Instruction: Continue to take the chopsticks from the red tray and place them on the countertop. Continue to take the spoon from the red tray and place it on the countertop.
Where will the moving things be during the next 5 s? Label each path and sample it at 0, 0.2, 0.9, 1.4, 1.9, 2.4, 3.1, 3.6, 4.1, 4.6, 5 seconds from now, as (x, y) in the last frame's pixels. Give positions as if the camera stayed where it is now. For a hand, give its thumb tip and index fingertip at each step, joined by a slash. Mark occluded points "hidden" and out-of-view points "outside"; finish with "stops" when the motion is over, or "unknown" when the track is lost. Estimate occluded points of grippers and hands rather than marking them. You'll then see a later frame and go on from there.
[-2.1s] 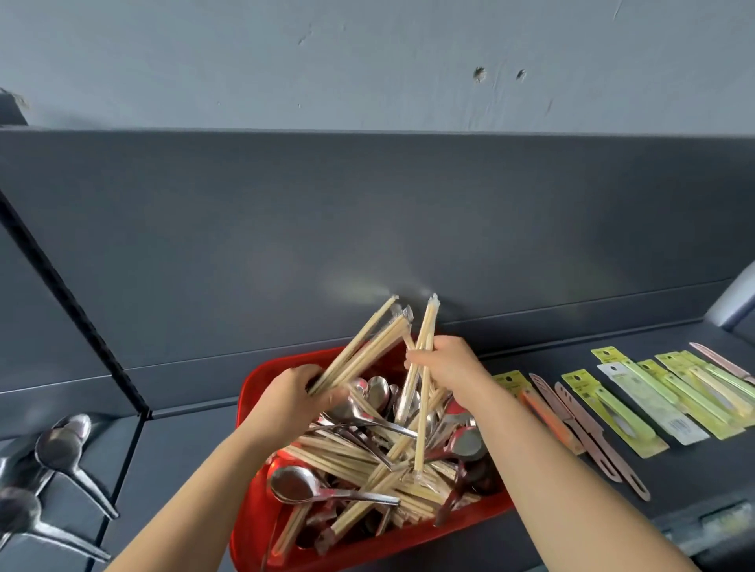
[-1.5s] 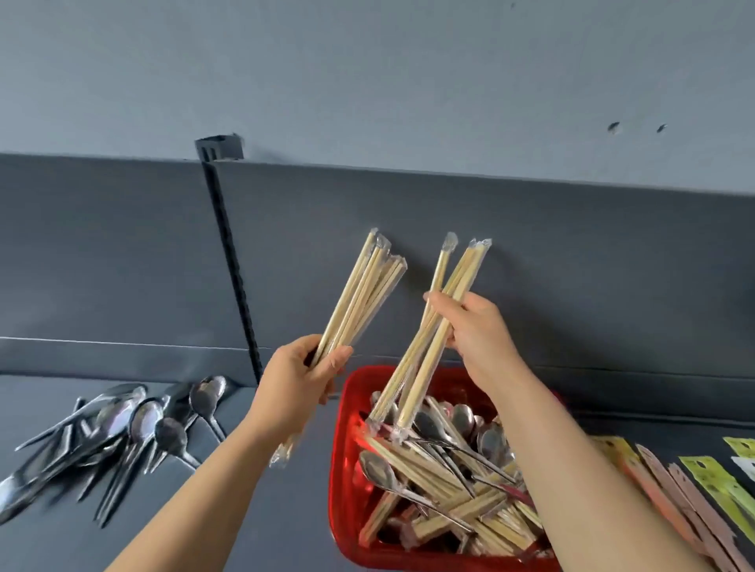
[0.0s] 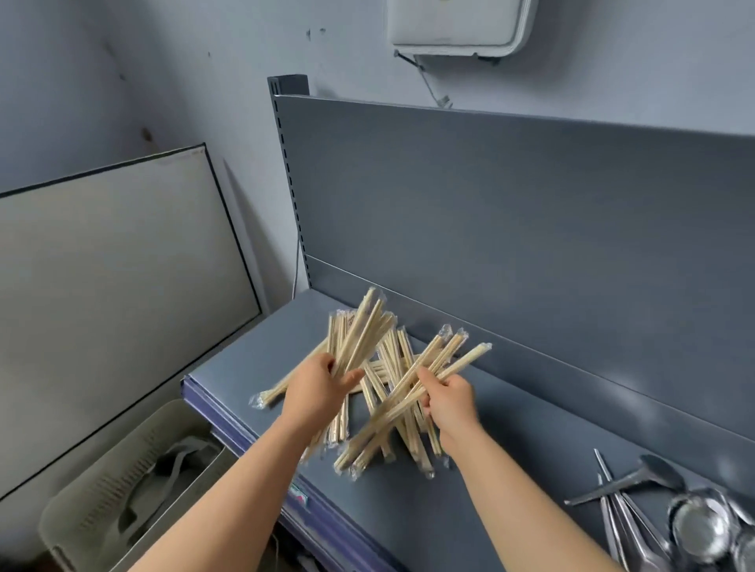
bunch of wrapped chopsticks: (350, 357) (356, 355) (340, 366) (333, 372) hidden hidden hidden hidden hidden hidden hidden
bunch of wrapped chopsticks: (409, 399) (408, 410) (392, 430) (413, 406) stops
left hand: (360, 365)/(336, 381) (373, 367)/(351, 368) (357, 368)/(356, 353) (462, 458)/(471, 451) outside unknown
right hand: (421, 369)/(417, 383) (415, 384)/(434, 394) (415, 414)/(447, 425) outside unknown

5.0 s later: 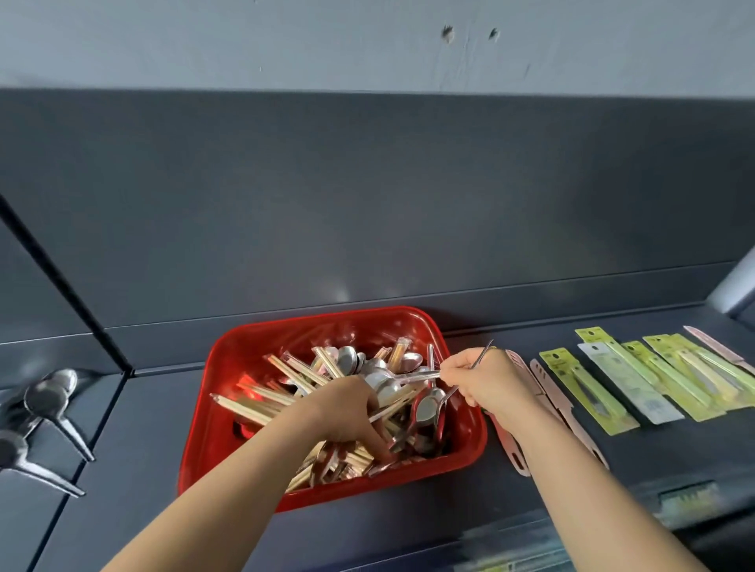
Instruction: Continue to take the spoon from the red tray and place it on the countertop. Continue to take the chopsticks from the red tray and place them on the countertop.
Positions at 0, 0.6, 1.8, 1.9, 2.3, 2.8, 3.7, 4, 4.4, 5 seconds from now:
bunch of metal spoons: (372, 415) (346, 395) outside outside outside outside hidden hidden hidden hidden
bunch of metal spoons: (427, 377) (421, 357) (29, 419) (24, 430) (35, 439) (41, 434) stops
bunch of wrapped chopsticks: hidden hidden hidden hidden hidden (250, 431) (324, 424) (340, 424) (324, 405) (256, 363)
bunch of wrapped chopsticks: hidden hidden hidden hidden hidden (263, 407) (325, 403) (353, 406) (345, 372) (355, 383)
left hand: (388, 457)/(373, 436) (350, 398)/(359, 400) outside outside outside outside (298, 422)/(305, 388) (305, 404)/(305, 384) (281, 390)/(280, 381) (249, 382)/(217, 404)
right hand: (444, 374)/(440, 371) (451, 341)/(447, 361) (75, 379)/(82, 395) (72, 388)/(78, 406) (78, 411)/(82, 405) (128, 367)/(148, 349) (342, 375)/(338, 378) (384, 377)/(365, 377) (379, 361)/(370, 358) (355, 407)/(370, 401)

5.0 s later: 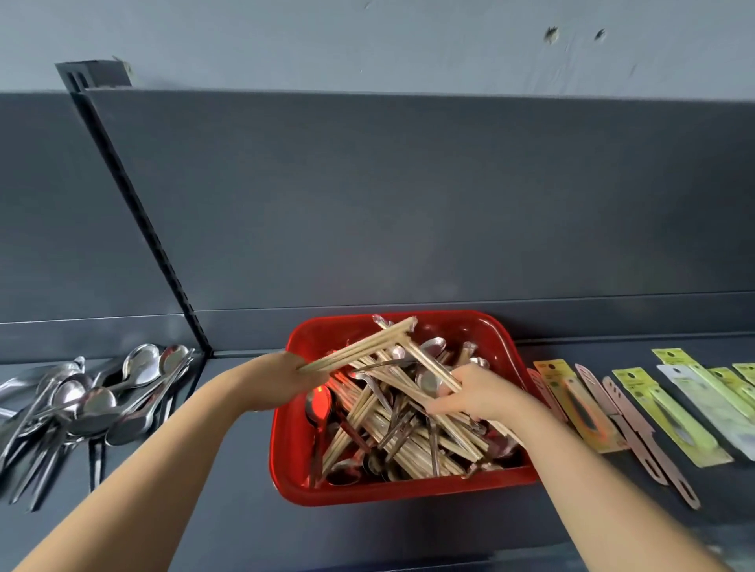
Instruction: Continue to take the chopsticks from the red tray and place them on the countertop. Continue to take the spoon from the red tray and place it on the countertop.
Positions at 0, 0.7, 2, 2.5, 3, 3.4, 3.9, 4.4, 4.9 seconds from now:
bunch of wrapped chopsticks: (342, 355) (367, 330) outside outside outside outside outside hidden hidden
bunch of wrapped chopsticks: (434, 383) (432, 359) outside outside outside outside outside outside hidden
left hand: (328, 372)/(298, 390) (381, 356)/(357, 372) outside outside outside outside outside outside (77, 516)/(91, 515)
right hand: (427, 407)/(441, 403) (432, 378)/(443, 382) outside outside outside outside outside outside outside

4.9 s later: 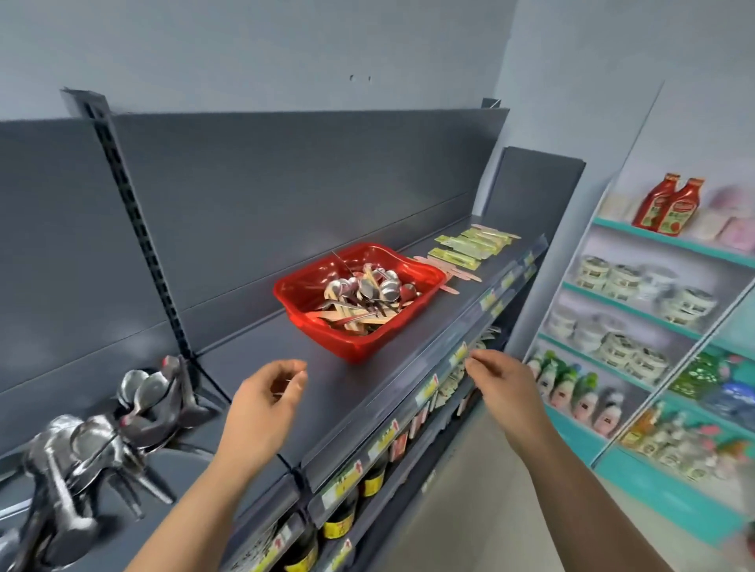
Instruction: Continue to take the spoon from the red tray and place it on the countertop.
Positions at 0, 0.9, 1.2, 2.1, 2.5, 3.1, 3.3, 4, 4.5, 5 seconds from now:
bunch of metal spoons: hidden (359, 278) (352, 262) (350, 271) (350, 279) (351, 268) (353, 257) (285, 255) (98, 426) (73, 462)
bunch of metal spoons: hidden (400, 302) (382, 312) (360, 295) (357, 303) (363, 290) (357, 278) (288, 272) (190, 414) (170, 418)
left hand: (301, 373)/(308, 368) (363, 297)/(361, 297) (349, 266)/(349, 270) (335, 294)/(337, 298) (345, 298)/(327, 307) (338, 289)/(331, 294) (336, 275)/(340, 284) (254, 259)/(268, 275) (84, 426)/(92, 441) (77, 447)/(55, 461)
right hand: (467, 360)/(464, 352) (405, 285)/(396, 280) (397, 302)/(382, 294) (369, 284)/(382, 282) (368, 291)/(377, 284) (366, 268)/(369, 268) (363, 253)/(368, 260) (297, 234)/(309, 241) (182, 374)/(189, 378) (152, 402)/(172, 385)

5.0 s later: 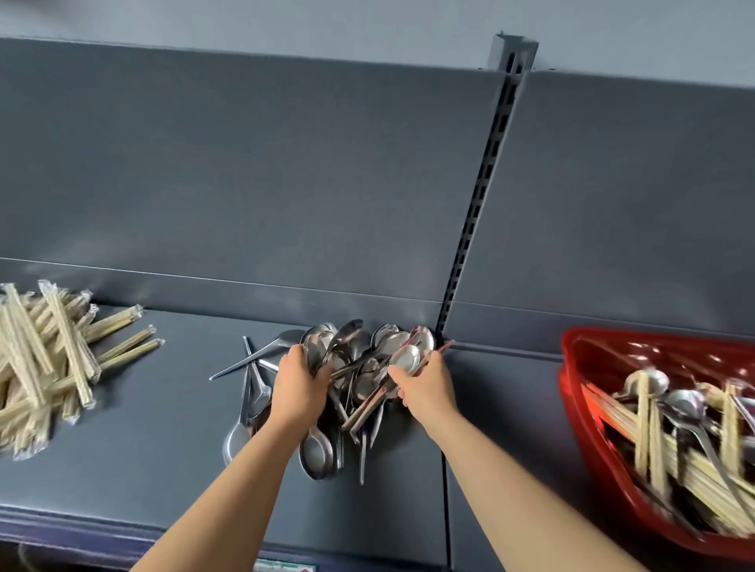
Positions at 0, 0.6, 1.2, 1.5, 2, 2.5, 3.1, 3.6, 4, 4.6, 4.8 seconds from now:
bunch of metal spoons: (316, 383) (310, 397) (341, 391) hidden hidden hidden hidden hidden hidden hidden hidden
bunch of metal spoons: hidden hidden hidden hidden (683, 413) (707, 404) (671, 394) (705, 361) (737, 434) (702, 387) (696, 391)
bunch of metal spoons: hidden hidden hidden (734, 450) outside outside outside outside outside outside outside
left hand: (329, 363)/(315, 362) (334, 365)/(310, 344) (559, 367)/(562, 359) (674, 424)/(651, 402) (680, 438)/(671, 427) (704, 406)/(695, 405) (670, 379)/(660, 371) (696, 370)/(688, 377) (724, 476)/(709, 458) (681, 406)/(671, 407) (688, 417)/(666, 418)
right hand: (387, 368)/(409, 361) (412, 385)/(425, 361) (685, 398)/(678, 402) (713, 458)/(732, 470) outside outside outside outside outside outside outside

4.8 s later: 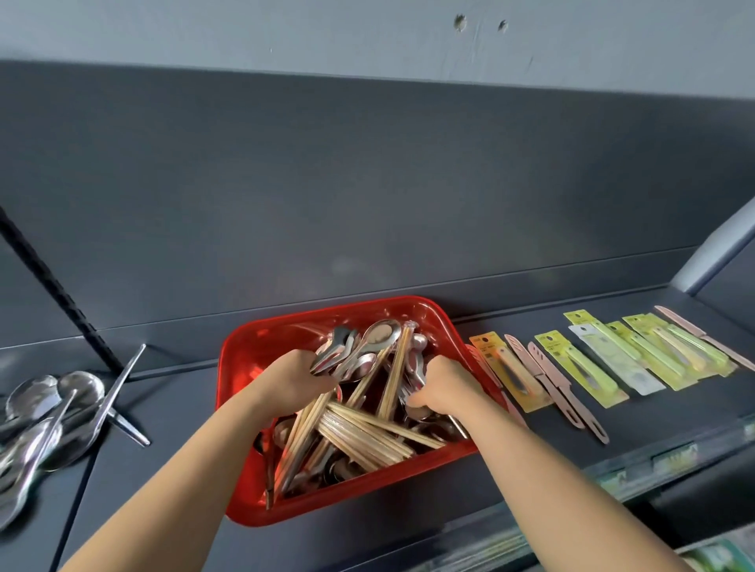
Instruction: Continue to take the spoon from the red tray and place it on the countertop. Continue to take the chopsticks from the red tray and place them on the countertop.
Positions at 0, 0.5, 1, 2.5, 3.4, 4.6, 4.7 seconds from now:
bunch of metal spoons: (340, 353) (348, 348) (355, 312) outside hidden hidden hidden
bunch of metal spoons: (419, 380) (434, 375) (440, 310) (41, 451) (35, 456) stops
bunch of wrapped chopsticks: (302, 434) (302, 434) (302, 434) (302, 434) (302, 434) (285, 395) (284, 390)
bunch of wrapped chopsticks: hidden hidden hidden (391, 378) (391, 378) (371, 378) (374, 383)
left hand: (333, 379)/(319, 387) (343, 372)/(328, 383) (352, 324)/(344, 348) outside (271, 375)/(268, 367) (304, 392)/(294, 391) (303, 390)/(289, 389)
right hand: (409, 399)/(431, 391) (445, 383)/(447, 373) (439, 318)/(454, 332) (19, 475)/(31, 473) (379, 372)/(373, 367) (353, 411)/(365, 397) (363, 397)/(365, 391)

